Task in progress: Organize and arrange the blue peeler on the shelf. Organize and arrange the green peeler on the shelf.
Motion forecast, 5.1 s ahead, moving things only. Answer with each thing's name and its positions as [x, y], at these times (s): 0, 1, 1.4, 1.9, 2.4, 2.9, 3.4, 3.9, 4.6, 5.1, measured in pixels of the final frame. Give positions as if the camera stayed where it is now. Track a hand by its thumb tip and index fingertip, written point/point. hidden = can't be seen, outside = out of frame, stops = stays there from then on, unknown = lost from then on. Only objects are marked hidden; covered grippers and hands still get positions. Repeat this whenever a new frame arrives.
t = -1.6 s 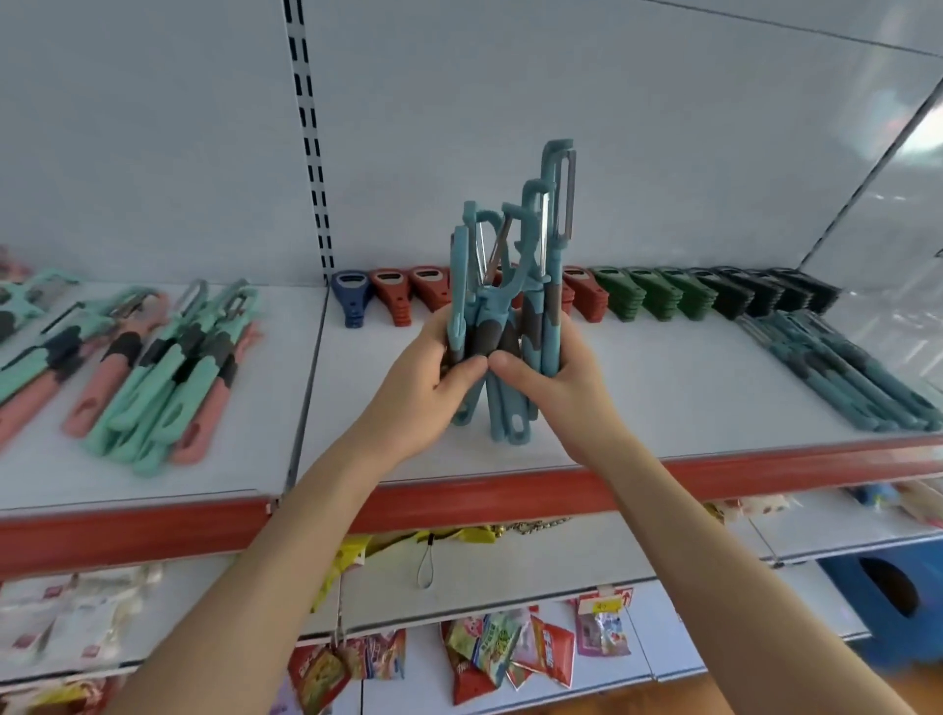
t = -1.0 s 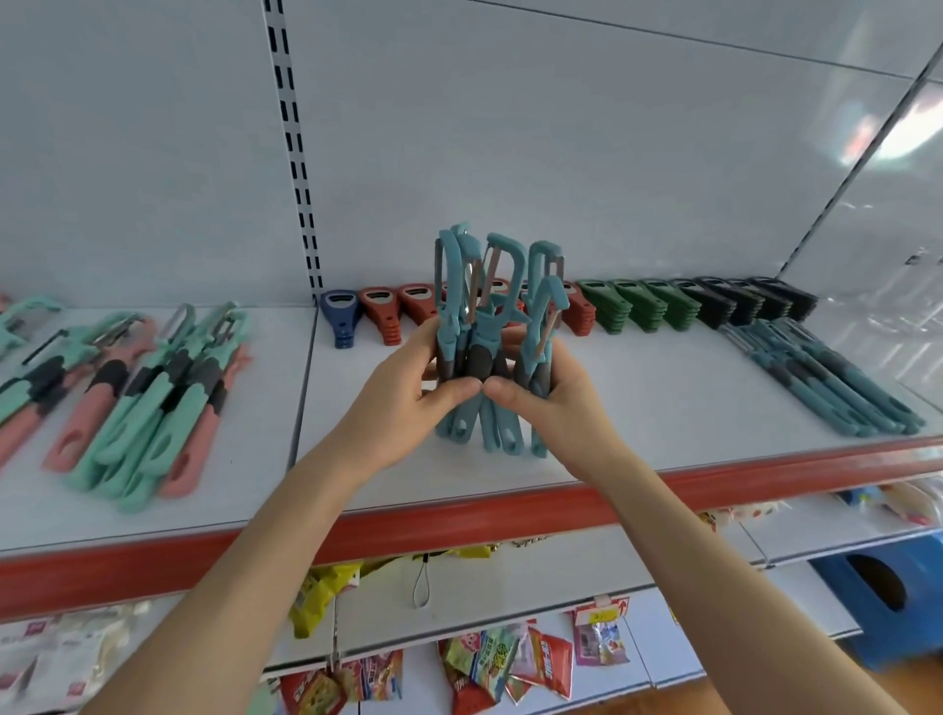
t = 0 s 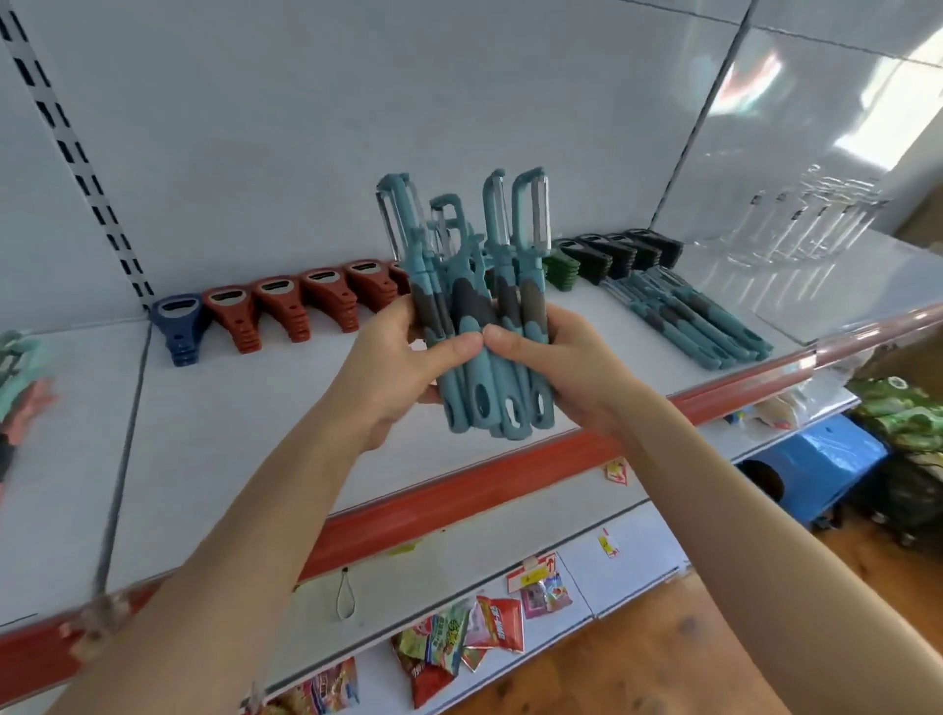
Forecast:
bunch of blue peelers: [474, 307] [694, 297] [682, 301] [672, 310] [678, 310] [674, 312] [680, 312] [694, 310] [688, 316] [688, 316]
left hand: [479, 333]/[466, 298] [730, 296]/[720, 299] [703, 292]/[691, 304] [709, 309]/[678, 293] [785, 342]/[713, 290] [778, 363]/[723, 289] [786, 352]/[736, 296] [784, 351]/[696, 288] [754, 323]/[714, 283] [740, 366]/[655, 341]
right hand: [484, 334]/[476, 318] [720, 295]/[709, 301] [713, 287]/[741, 299] [728, 291]/[720, 290] [726, 290]/[706, 285] [724, 290]/[704, 280] [718, 287]/[706, 284] [772, 329]/[736, 288] [756, 293]/[726, 274] [685, 288]/[655, 265]

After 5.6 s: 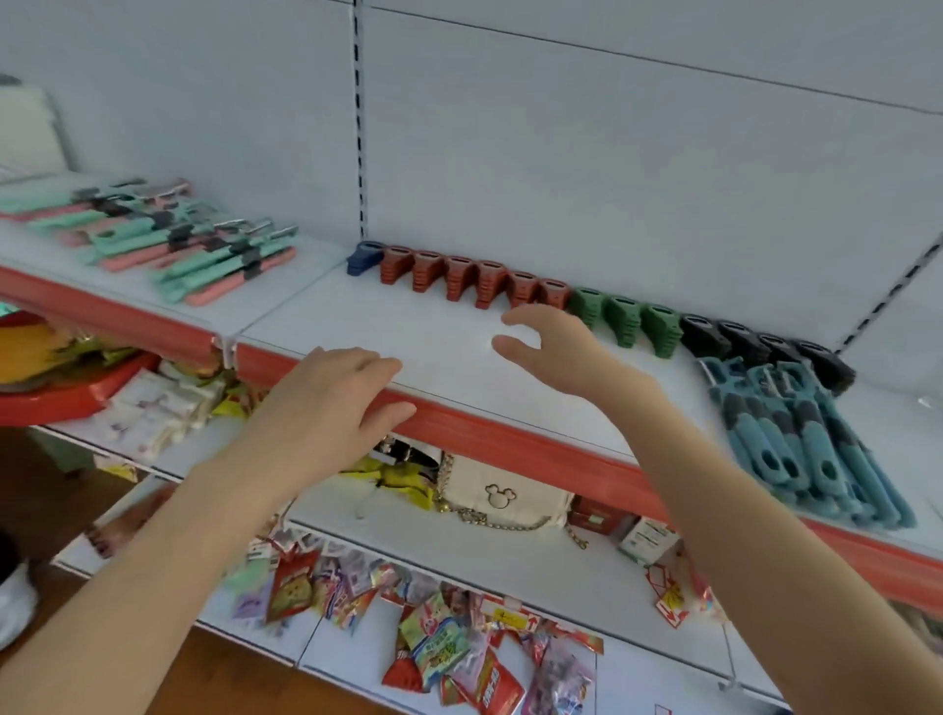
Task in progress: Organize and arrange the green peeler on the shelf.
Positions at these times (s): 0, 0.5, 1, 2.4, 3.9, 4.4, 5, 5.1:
large bunch of green peelers: [214, 259] [214, 259] [214, 259] [235, 259] [248, 258] [269, 246] [268, 246] [256, 239]
left hand: [408, 409]/[393, 363] [160, 371]/[151, 334] [136, 274]/[136, 245] [163, 244]/[119, 243] [106, 219]/[93, 213] [126, 216]/[123, 207] [125, 208]/[124, 193] [120, 197]/[121, 185]
right hand: [491, 335]/[498, 311] [266, 298]/[285, 278] [198, 243]/[221, 239] [202, 256]/[198, 235] [179, 256]/[208, 245] [215, 241]/[224, 241] [208, 234]/[243, 243] [204, 233]/[221, 238]

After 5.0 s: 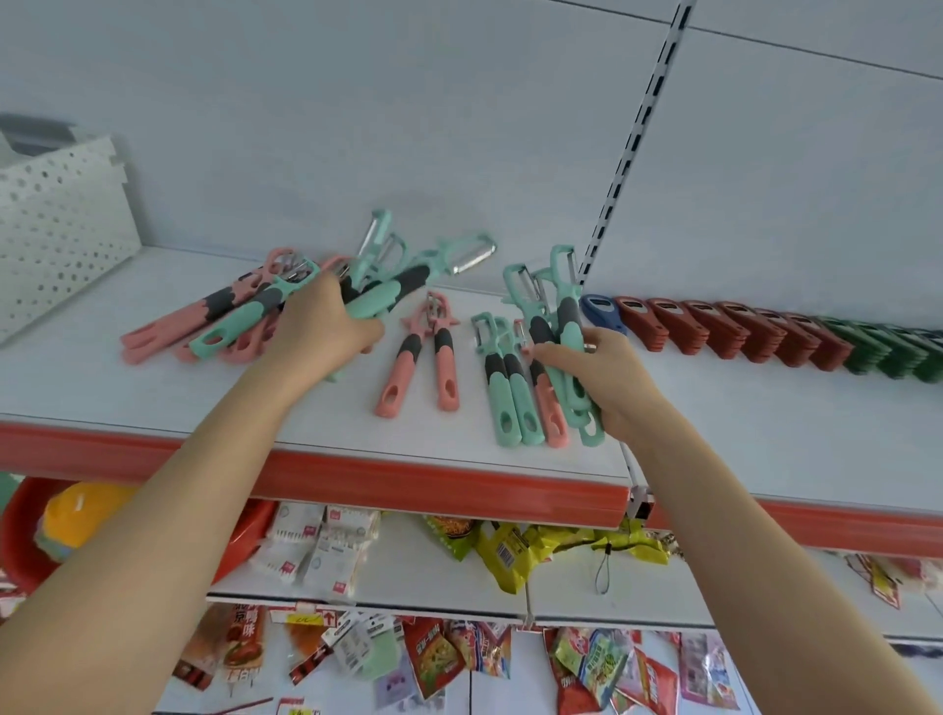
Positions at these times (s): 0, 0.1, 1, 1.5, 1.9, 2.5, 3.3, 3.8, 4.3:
large bunch of green peelers: [560, 339] [559, 336] [863, 319] [933, 351] [908, 367] [898, 370] outside outside outside
left hand: [378, 323]/[368, 301] [390, 314]/[383, 295] [824, 320]/[821, 314] [864, 374]/[878, 328] [833, 392]/[872, 346] [852, 386]/[867, 363] outside/[937, 441] outside/[929, 426] outside/[941, 415]
right hand: [530, 348]/[543, 345] [532, 350]/[537, 348] [811, 317]/[792, 323] [838, 368]/[877, 349] [825, 384]/[861, 359] [847, 364]/[832, 353] outside/[920, 428] outside outside

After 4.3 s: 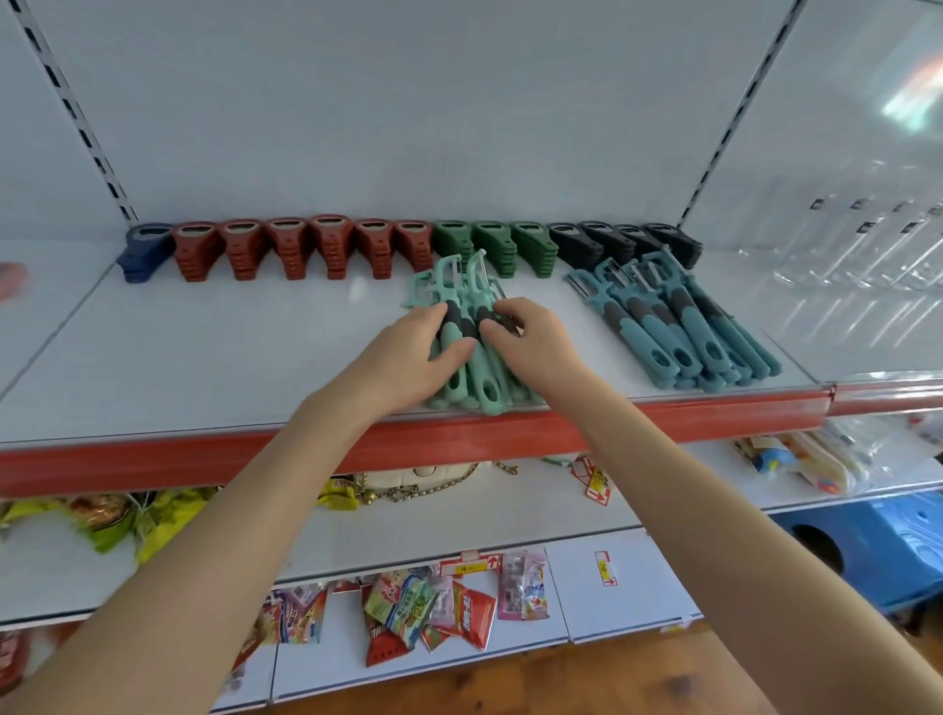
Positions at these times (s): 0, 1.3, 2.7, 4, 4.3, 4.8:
left hand: [478, 331]/[462, 307] [353, 386]/[307, 352] outside outside outside outside
right hand: [483, 316]/[490, 301] [388, 280]/[389, 250] outside outside outside outside

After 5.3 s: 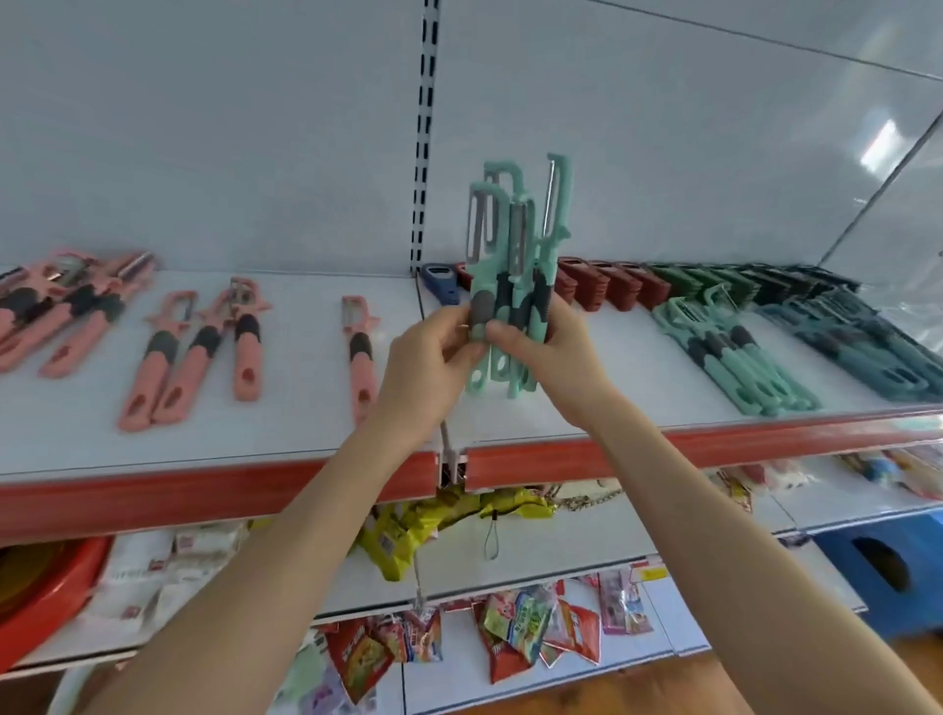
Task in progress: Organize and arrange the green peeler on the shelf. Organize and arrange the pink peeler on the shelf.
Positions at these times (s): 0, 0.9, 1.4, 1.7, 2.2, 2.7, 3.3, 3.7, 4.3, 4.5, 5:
small bunch of green peelers: [513, 280] [727, 326] [760, 331] [750, 342] [735, 349] [729, 348] [719, 344] stops
bunch of pink peelers: [203, 351] [203, 351] [203, 351] [203, 351] [203, 351] [203, 351] [203, 351] [203, 351] [203, 351] [203, 351] [253, 332]
left hand: [487, 338]/[487, 313] [719, 358]/[718, 350] [755, 341]/[740, 347] [749, 345]/[721, 338] [750, 354]/[710, 357] [773, 356]/[738, 322] [778, 351]/[745, 323] [712, 378]/[654, 381] [398, 426]/[350, 414] [263, 422]/[240, 375] [189, 350]/[148, 377]
right hand: [486, 323]/[492, 294] [708, 331]/[713, 342] [772, 319]/[793, 337] [771, 327]/[815, 343] [773, 336]/[776, 363] [763, 326]/[746, 325] [770, 314]/[757, 313] [692, 290]/[686, 301] [424, 316]/[424, 313] [353, 328]/[368, 313] [278, 329]/[297, 330]

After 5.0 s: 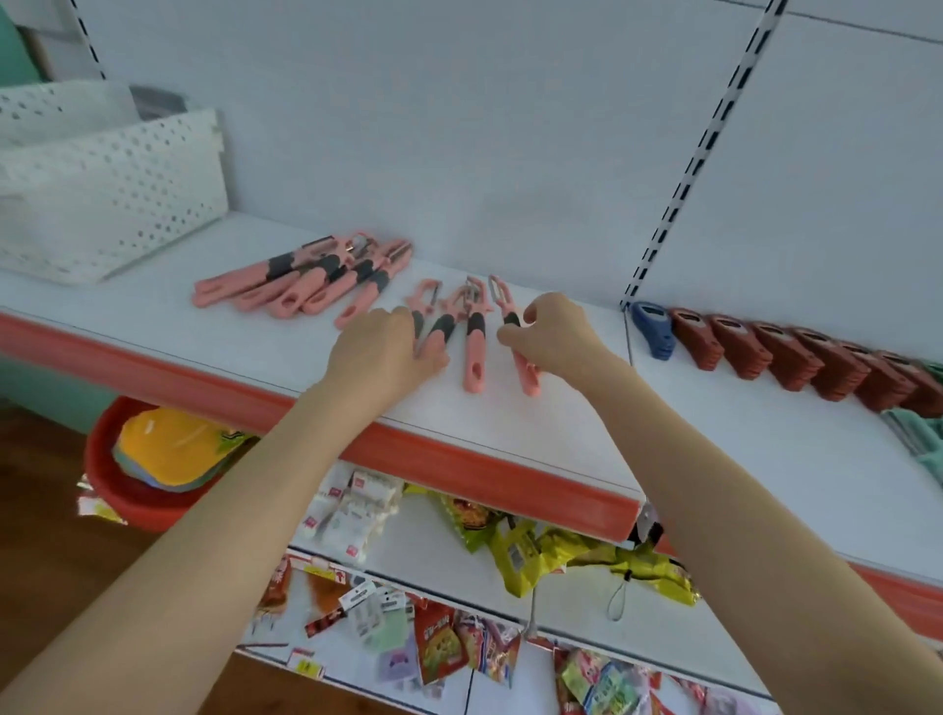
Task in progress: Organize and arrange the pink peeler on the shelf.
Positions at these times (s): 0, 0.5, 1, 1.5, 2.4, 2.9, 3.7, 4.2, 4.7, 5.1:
bunch of pink peelers: [469, 327] [432, 315] [359, 279] [343, 279] [424, 222] [682, 296] [782, 361] [765, 414] [761, 433] [764, 444]
left hand: [441, 336]/[408, 349] [378, 306]/[372, 299] [286, 265]/[251, 252] [278, 276]/[234, 268] [347, 213]/[339, 199] [668, 293]/[666, 270] [798, 406]/[794, 363] [802, 449]/[798, 421] [816, 459]/[770, 442] [815, 442]/[803, 438]
right hand: [508, 335]/[527, 341] [465, 328]/[485, 322] [388, 284]/[391, 302] [370, 298]/[365, 309] [425, 239]/[425, 246] [672, 306]/[660, 294] [808, 403]/[801, 383] [793, 432]/[777, 418] [790, 436]/[785, 452] [822, 451]/[826, 466]

